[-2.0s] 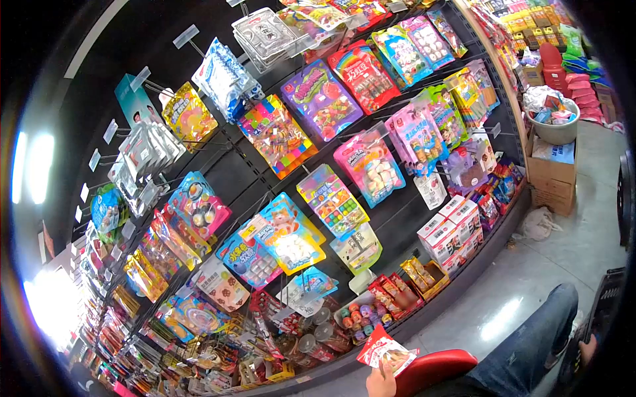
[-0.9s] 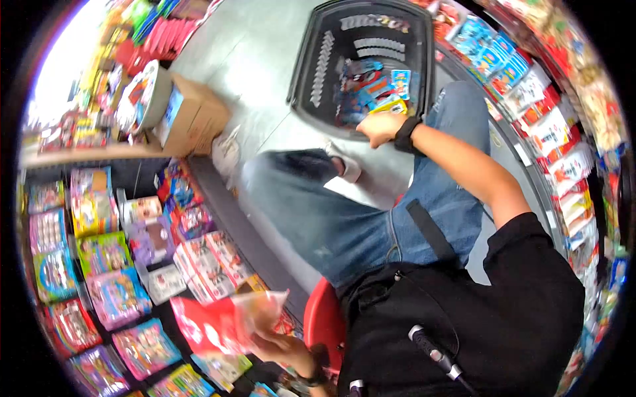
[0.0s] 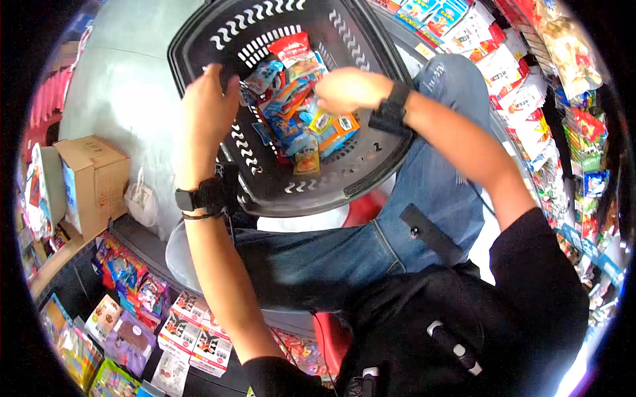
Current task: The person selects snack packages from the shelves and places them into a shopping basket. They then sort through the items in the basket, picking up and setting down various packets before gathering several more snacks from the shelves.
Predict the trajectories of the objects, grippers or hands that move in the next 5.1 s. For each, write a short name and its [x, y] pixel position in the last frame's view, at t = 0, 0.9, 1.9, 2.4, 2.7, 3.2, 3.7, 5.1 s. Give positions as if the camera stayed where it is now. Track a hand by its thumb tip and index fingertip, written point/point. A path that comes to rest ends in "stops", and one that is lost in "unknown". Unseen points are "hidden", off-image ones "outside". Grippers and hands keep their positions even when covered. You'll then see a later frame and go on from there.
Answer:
black plastic shopping basket: [293, 107] [278, 99] [285, 111] [290, 111] [289, 107] [289, 121] [289, 114] [277, 94]
left hand: [234, 79]/[217, 72] [200, 102]/[189, 96] [218, 90]/[202, 83] [215, 86]/[197, 76] [209, 93]/[194, 85] [219, 86]/[202, 76] [217, 82]/[199, 71] [141, 78]/[148, 65]
right hand: [321, 109]/[334, 102] [284, 118]/[287, 111] [292, 113]/[293, 111] [292, 109]/[278, 98] [297, 92]/[292, 80] [323, 153]/[305, 146] [296, 133]/[293, 132] [270, 110]/[275, 108]

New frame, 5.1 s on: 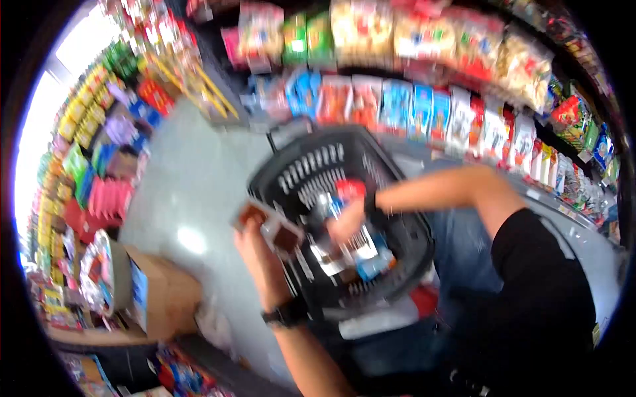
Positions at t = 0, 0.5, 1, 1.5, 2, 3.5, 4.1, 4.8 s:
stack of clear packets of brown snacks: [269, 228] [276, 211] [290, 205] [221, 236] [215, 245] [275, 235] [293, 224] [293, 224]
twin packet of brown snacks: [343, 243] [292, 177] hidden hidden hidden hidden hidden hidden
yellow-backed snack packets: hidden hidden hidden hidden hidden [335, 204] [306, 195] hidden
left hand: [255, 218]/[255, 209] [254, 202]/[257, 189] [290, 185]/[287, 176] [219, 231]/[199, 223] [209, 236]/[197, 228] [251, 215]/[267, 203] [276, 211]/[291, 203] [297, 216]/[301, 205]
right hand: [340, 243]/[342, 241] [294, 174]/[284, 176] [289, 193]/[287, 192] [277, 217]/[276, 221] [335, 236]/[335, 219] [320, 195]/[305, 192] [332, 181]/[316, 180] [325, 204]/[299, 185]

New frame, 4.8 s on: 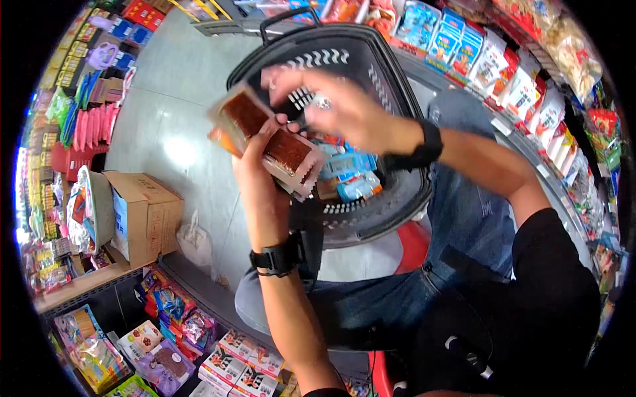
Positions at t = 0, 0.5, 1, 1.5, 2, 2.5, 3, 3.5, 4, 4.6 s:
stack of clear packets of brown snacks: [266, 141] [271, 143] [200, 161] [206, 176] [219, 163] [216, 152] [210, 154] [238, 159] [224, 148] [203, 158]
twin packet of brown snacks: hidden hidden hidden hidden hidden hidden hidden [278, 99] [220, 142] hidden
left hand: [272, 130]/[280, 115] [262, 129]/[264, 114] [184, 152]/[181, 145] [189, 166]/[189, 163] [203, 150]/[201, 147] [202, 133]/[199, 137] [194, 133]/[192, 135] [221, 128]/[223, 130] [190, 133]/[209, 120] [188, 142]/[190, 134]
right hand: [310, 117]/[274, 88] [306, 80]/[289, 97] [284, 84]/[285, 87] [322, 138]/[319, 135] [314, 140]/[312, 134] [340, 156]/[338, 152] [368, 169]/[361, 169] [285, 112]/[273, 104] [264, 132]/[223, 134] [308, 164]/[309, 163]

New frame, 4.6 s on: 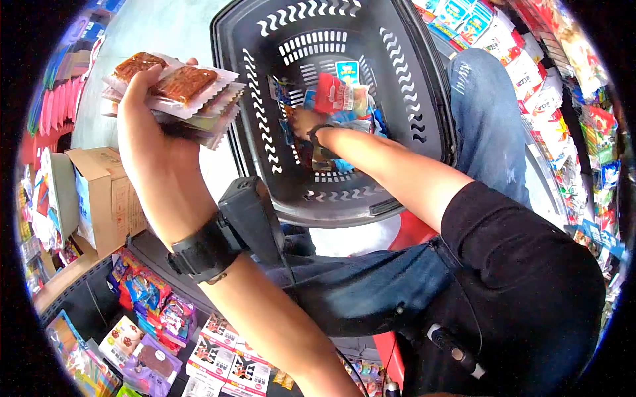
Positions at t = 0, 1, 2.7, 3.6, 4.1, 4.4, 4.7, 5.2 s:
stack of clear packets of brown snacks: [174, 91] [208, 81] hidden hidden [244, 119] [244, 122] [241, 110] [222, 123]
left hand: [155, 66]/[159, 59] [196, 53]/[202, 46] unknown
right hand: [295, 121]/[296, 120] [345, 2]/[338, 24] unknown

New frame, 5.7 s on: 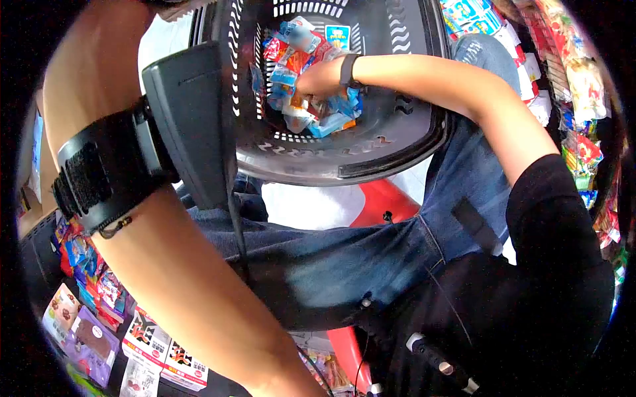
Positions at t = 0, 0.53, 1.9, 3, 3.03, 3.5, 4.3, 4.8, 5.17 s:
stack of clear packets of brown snacks: [179, 6] [180, 8] outside outside outside outside outside outside outside
right hand: [315, 102]/[310, 96] [283, 103]/[278, 102] [447, 1]/outside [383, 30]/[357, 12] [388, 28]/[363, 10] [405, 20]/[407, 7] outside unknown

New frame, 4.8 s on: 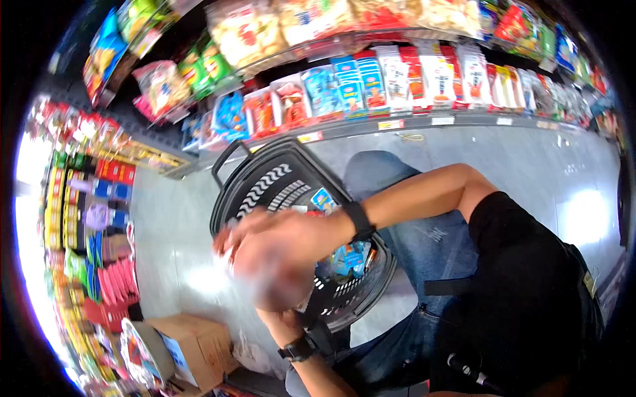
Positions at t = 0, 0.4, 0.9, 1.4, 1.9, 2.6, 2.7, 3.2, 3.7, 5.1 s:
stack of clear packets of brown snacks: [268, 278] [253, 277] [283, 234] [330, 182] [331, 185] [314, 188] [314, 187] [301, 165] [300, 206] [311, 200]
left hand: [259, 278]/[262, 266] [238, 289]/[248, 267] [306, 211]/[302, 198] [347, 189]/[323, 175] [346, 213]/[309, 187] [294, 180]/[285, 169] [306, 187]/[285, 169] [343, 192]/[320, 175] [297, 221]/[314, 199] [285, 212]/[289, 186]
right hand: [265, 264]/[256, 268] [281, 288]/[273, 284] [282, 223]/[286, 212] [331, 182]/[328, 200] [337, 187]/[332, 197] [310, 197]/[308, 187] [317, 195]/[314, 187] [321, 188]/[313, 154] [321, 200]/[306, 186] [321, 199]/[314, 190]

